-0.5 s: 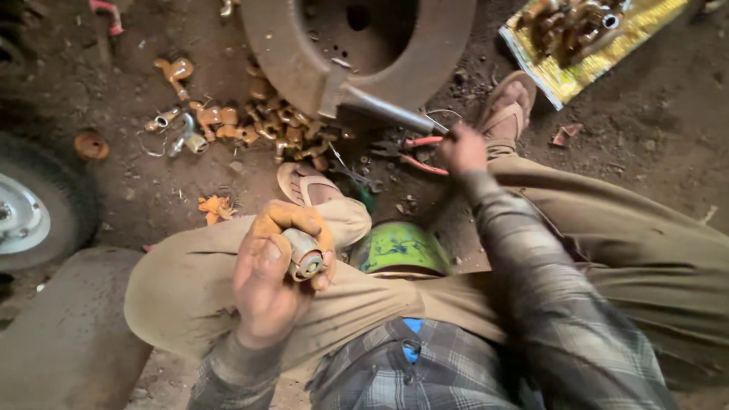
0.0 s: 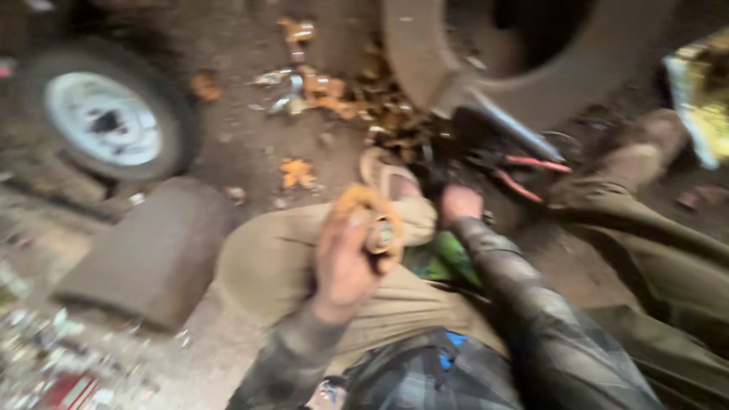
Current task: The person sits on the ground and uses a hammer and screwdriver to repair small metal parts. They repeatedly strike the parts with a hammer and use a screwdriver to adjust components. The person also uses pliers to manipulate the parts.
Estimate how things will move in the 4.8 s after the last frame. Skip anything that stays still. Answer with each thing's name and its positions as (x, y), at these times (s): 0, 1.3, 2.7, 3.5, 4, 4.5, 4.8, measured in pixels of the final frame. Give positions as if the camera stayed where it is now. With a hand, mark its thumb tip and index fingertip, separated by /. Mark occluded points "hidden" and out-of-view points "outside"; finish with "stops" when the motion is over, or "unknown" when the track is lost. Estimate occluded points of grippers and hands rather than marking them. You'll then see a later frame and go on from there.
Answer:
small brass valve fitting: (379, 235) (298, 295) (295, 280) (292, 258) (271, 245) (312, 270) (340, 293)
screwdriver with dark green handle: hidden (416, 324) (398, 335) (381, 335) (353, 300) (426, 297) (453, 337)
left hand: (354, 210)/(378, 210) (262, 289)/(305, 271) (252, 265)/(293, 259) (245, 241)/(285, 239) (220, 225)/(257, 229) (263, 245)/(308, 245) (312, 269)/(354, 269)
right hand: (429, 190)/(441, 189) (449, 348)/(434, 306) (426, 370)/(418, 325) (399, 362)/(399, 323) (368, 317)/(370, 294) (448, 336)/(441, 304) (479, 369)/(477, 327)

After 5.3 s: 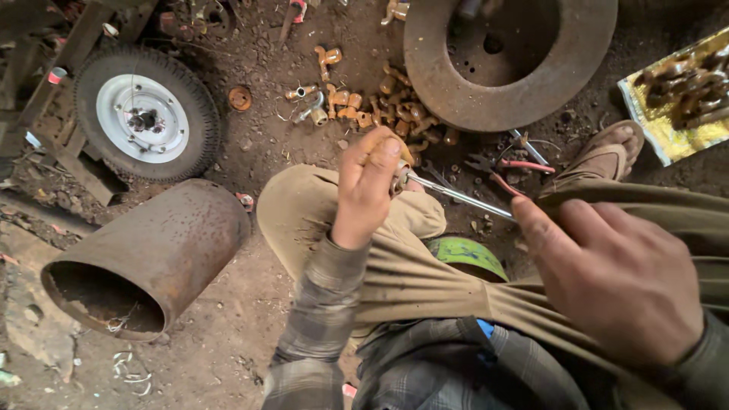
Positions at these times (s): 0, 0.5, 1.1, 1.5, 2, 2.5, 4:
small brass valve fitting: (398, 178) (390, 184) (400, 179) (412, 184) (384, 159) (375, 153) (486, 250)
screwdriver with dark green handle: (496, 211) (457, 225) (492, 241) (498, 227) (428, 225) (405, 230) (541, 224)
left hand: (395, 144)/(406, 165) (377, 147)/(396, 161) (384, 145)/(404, 161) (407, 161)/(417, 172) (357, 134)/(378, 142) (352, 131)/(372, 137) (484, 211)/(500, 232)
right hand: (538, 246)/(520, 202) (471, 260)/(472, 228) (512, 272)/(499, 234) (528, 271)/(514, 224) (439, 264)/(440, 229) (407, 269)/(406, 236) (506, 259)/(514, 245)

